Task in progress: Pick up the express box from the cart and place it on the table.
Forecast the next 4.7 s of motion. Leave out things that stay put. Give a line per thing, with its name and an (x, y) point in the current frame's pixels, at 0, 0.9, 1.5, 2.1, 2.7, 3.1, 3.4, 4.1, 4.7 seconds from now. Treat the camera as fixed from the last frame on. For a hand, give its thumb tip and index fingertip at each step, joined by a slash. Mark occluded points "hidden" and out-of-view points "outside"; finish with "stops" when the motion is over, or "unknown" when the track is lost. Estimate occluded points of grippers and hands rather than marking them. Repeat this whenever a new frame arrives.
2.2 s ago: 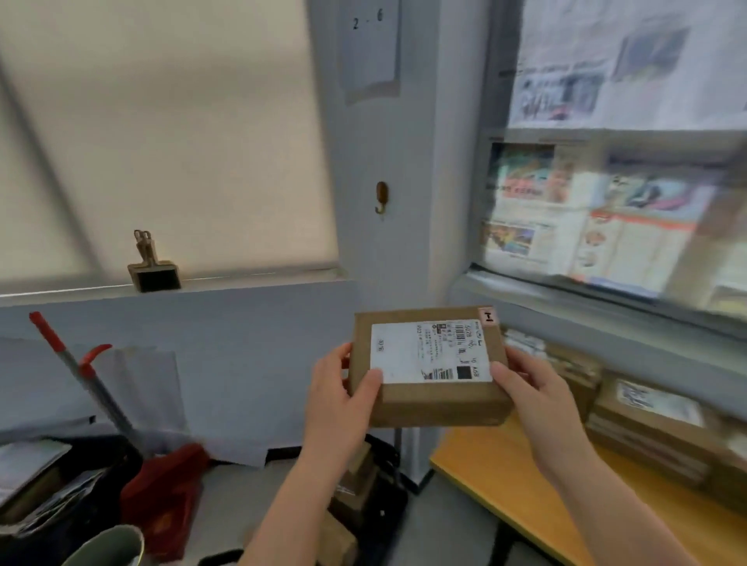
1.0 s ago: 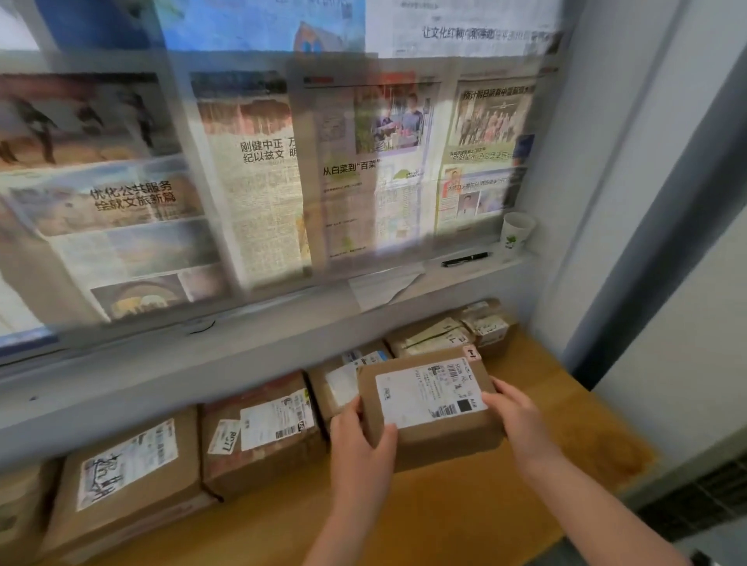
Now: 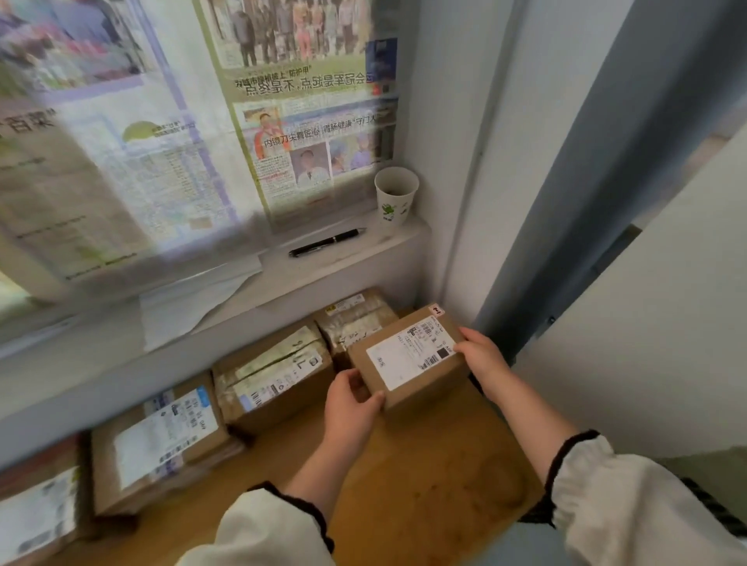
cardboard box with white label and small red corner sticker: (409, 359) (405, 363) (398, 368) (403, 392) hidden hidden hidden hidden hidden
left hand: (382, 391)/(362, 368) (364, 390)/(347, 376) (355, 393)/(338, 379) (285, 436)/(246, 410) unknown
right hand: (453, 345)/(444, 329) (436, 352)/(429, 337) (429, 357)/(425, 343) (357, 385)/(360, 334) outside unknown

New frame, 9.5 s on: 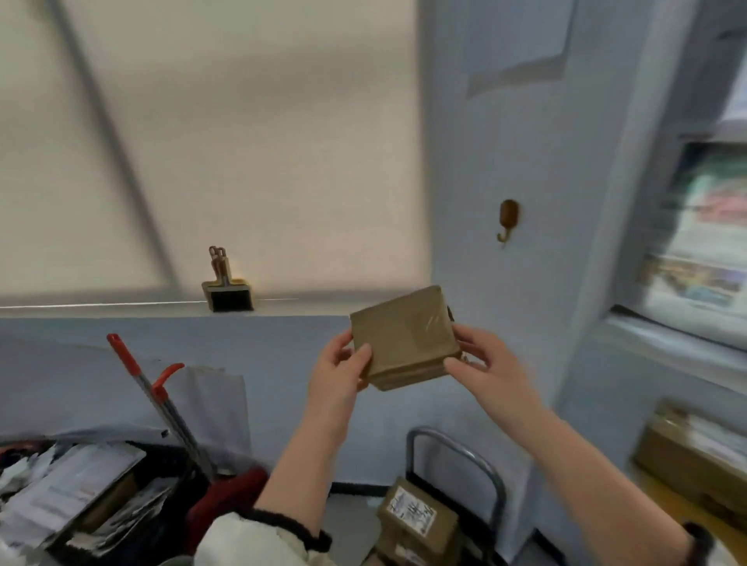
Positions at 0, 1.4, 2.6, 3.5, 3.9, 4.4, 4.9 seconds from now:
small flat cardboard box with white label: (404, 337) outside (706, 501) (735, 499) (742, 515) hidden hidden
left hand: (368, 347)/(362, 330) outside (661, 481)/(659, 489) (604, 464)/(581, 472) (455, 512)/(424, 511) outside (351, 551)/(332, 551)
right hand: (443, 362)/(443, 325) outside (732, 542)/(739, 544) (732, 498)/outside (550, 522)/(542, 469) (398, 558)/(402, 513) (428, 541)/(431, 516)

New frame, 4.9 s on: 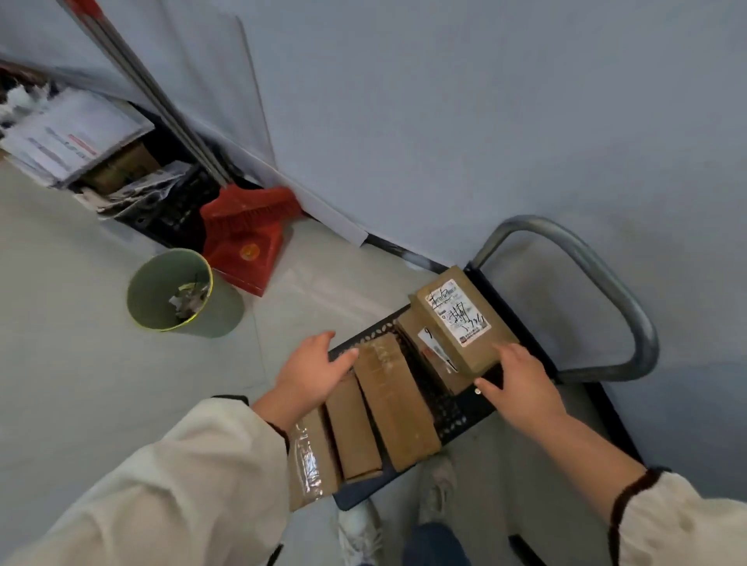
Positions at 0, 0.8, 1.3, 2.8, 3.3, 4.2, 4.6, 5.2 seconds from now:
cardboard box with black handwriting on its label: (462, 319) (474, 321) (484, 262) hidden hidden hidden hidden hidden
left hand: (356, 347)/(332, 328) (448, 314)/(440, 276) (446, 230)/(424, 208) unknown
right hand: (474, 378)/(491, 346) (474, 367)/(510, 340) (531, 297)/(600, 254) unknown

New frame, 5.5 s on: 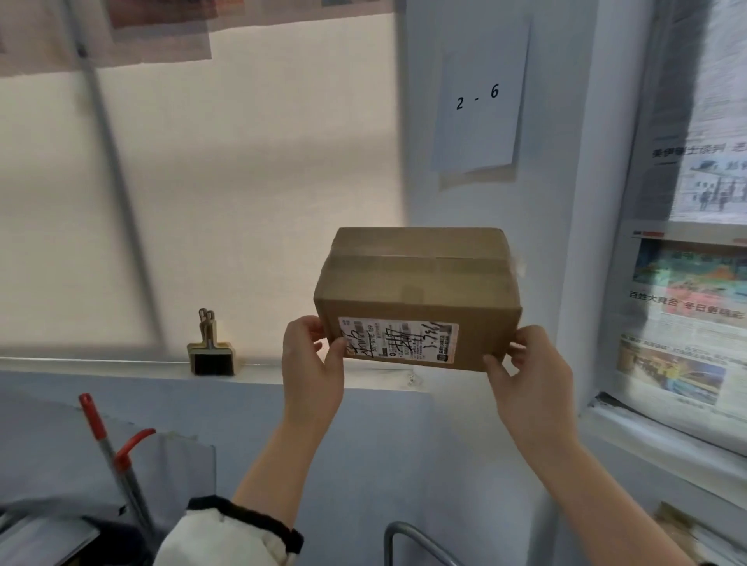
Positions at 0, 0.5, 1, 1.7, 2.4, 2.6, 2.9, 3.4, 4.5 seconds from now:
cardboard box with black handwriting on its label: (418, 298) (422, 314) (413, 376) (417, 423) (493, 452) (592, 543) outside outside outside
left hand: (339, 338)/(328, 322) (342, 319)/(332, 300) (348, 318)/(346, 322) (352, 343)/(339, 375) (421, 454)/(412, 440) (502, 516)/(494, 500) outside outside outside
right hand: (489, 355)/(502, 343) (491, 342)/(498, 324) (481, 312)/(481, 328) (464, 338)/(473, 363) (577, 501)/(587, 466) outside outside outside outside

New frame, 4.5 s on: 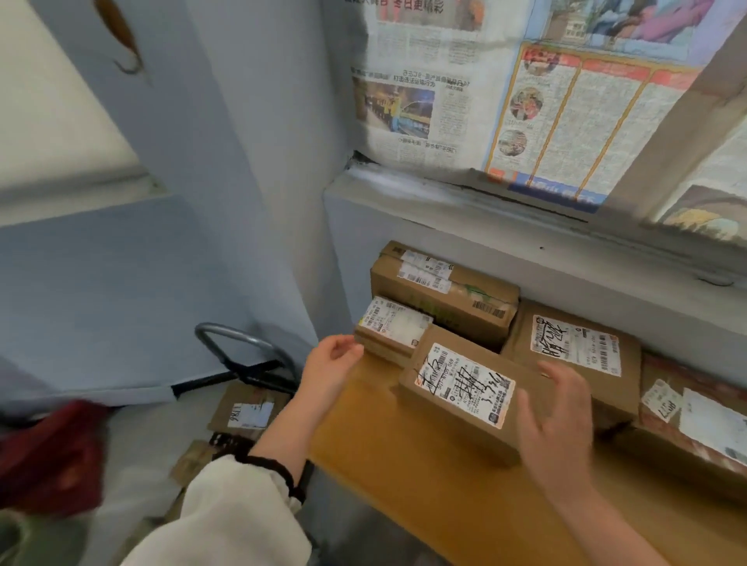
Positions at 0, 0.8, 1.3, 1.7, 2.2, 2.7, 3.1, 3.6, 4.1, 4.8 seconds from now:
long taped cardboard box with white label: (193, 463) (193, 463) (193, 463) (193, 463) (199, 473) (43, 380) outside outside outside outside
left hand: (359, 343)/(355, 336) outside (97, 510)/(97, 492) (191, 477)/(181, 448) (186, 478)/(174, 444) (2, 402)/outside outside outside outside outside
right hand: (517, 390)/(533, 361) (66, 469)/(68, 434) (186, 469)/(185, 450) (240, 497)/(260, 477) (237, 484)/(246, 482) (141, 379)/(168, 361) outside (8, 307)/outside outside/(1, 275) outside

